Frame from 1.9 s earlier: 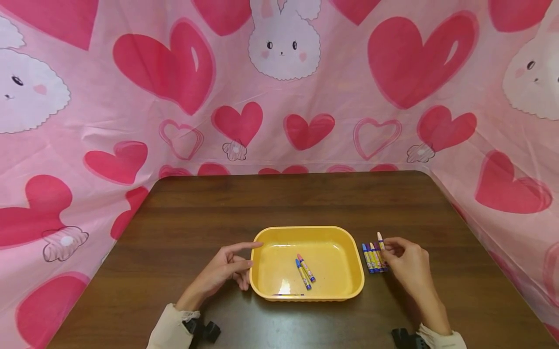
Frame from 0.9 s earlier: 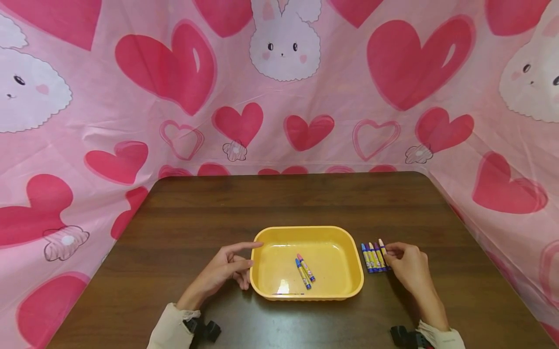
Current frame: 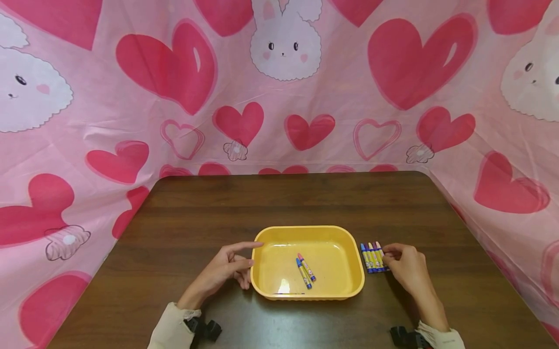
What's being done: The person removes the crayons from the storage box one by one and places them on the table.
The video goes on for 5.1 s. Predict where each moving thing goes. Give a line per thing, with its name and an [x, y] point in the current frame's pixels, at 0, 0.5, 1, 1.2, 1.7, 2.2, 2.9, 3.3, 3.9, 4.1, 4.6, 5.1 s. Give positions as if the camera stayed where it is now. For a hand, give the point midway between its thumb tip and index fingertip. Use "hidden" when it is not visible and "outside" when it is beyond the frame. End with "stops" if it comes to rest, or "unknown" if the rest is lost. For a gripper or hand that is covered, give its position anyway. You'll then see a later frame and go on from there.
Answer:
pink crayon: [307, 268] [307, 268] [307, 268] [307, 268] [307, 268] [307, 268] [309, 271] [310, 269] [311, 267] [311, 265] [316, 252] [337, 245]
right hand: [386, 257] [385, 248] [362, 243] [344, 242] [316, 256] [313, 272] [313, 279] [313, 276] [311, 271] [312, 269] [318, 256] [340, 251]

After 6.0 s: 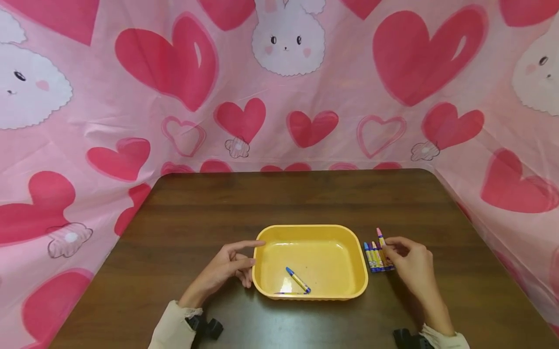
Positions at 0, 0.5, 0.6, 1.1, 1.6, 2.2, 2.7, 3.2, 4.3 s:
pink crayon: [383, 243] [386, 245] [388, 246] [389, 254] stops
right hand: [384, 246] [389, 248] [392, 248] [395, 255] [396, 257] [399, 253] [397, 248] [373, 238] [301, 284]

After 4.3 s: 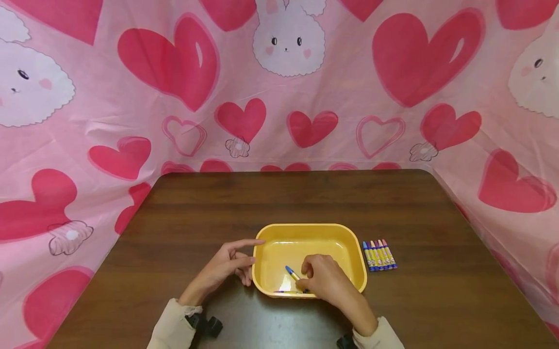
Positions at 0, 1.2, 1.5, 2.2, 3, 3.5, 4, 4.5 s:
blue crayon: [297, 278] [298, 274] [297, 271] [301, 262] [323, 255] [342, 249] [378, 246] [397, 251]
right hand: [301, 282] [301, 279] [301, 275] [304, 267] [326, 262] [346, 256] [381, 249] [402, 253]

